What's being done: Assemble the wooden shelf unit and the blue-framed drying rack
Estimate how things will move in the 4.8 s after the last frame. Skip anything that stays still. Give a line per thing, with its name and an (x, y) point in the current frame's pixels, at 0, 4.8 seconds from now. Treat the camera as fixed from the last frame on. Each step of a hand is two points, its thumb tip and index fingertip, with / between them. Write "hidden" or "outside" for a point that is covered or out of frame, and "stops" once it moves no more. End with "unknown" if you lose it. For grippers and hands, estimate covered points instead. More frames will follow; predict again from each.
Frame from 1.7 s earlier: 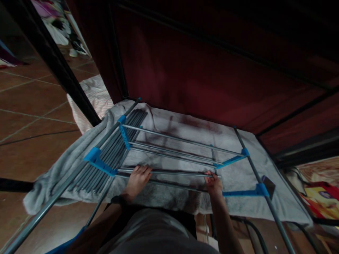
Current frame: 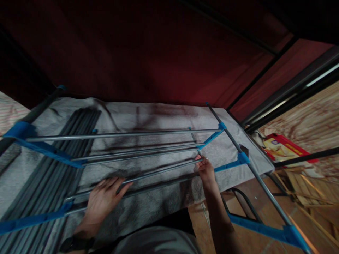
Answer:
silver metal rod: (146, 176) (166, 161)
right hand: (202, 158)/(202, 158) (216, 148)/(215, 151)

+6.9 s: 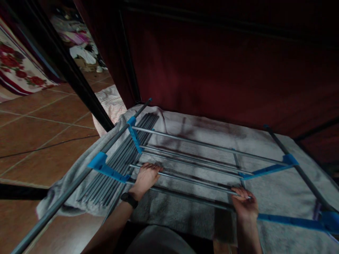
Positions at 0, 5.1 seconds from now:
silver metal rod: (188, 180) (197, 166)
right hand: (248, 198)/(251, 200) (268, 173)/(264, 176)

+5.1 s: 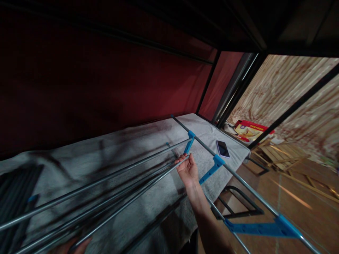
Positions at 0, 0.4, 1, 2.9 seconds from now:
silver metal rod: (135, 197) (126, 214) (137, 213) (146, 205)
right hand: (189, 153)/(188, 157) (193, 160)/(196, 167) (194, 176)/(197, 177) (192, 172)/(193, 171)

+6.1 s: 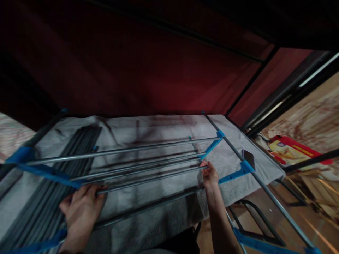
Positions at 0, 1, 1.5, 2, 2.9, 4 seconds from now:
silver metal rod: (147, 181) (156, 181) (156, 180) (159, 181) (157, 185) (158, 189)
left hand: (100, 190)/(102, 187) (97, 201)/(101, 190) (97, 202)/(104, 192) (90, 199)/(92, 193) (80, 195)/(83, 194) (86, 198)/(88, 193)

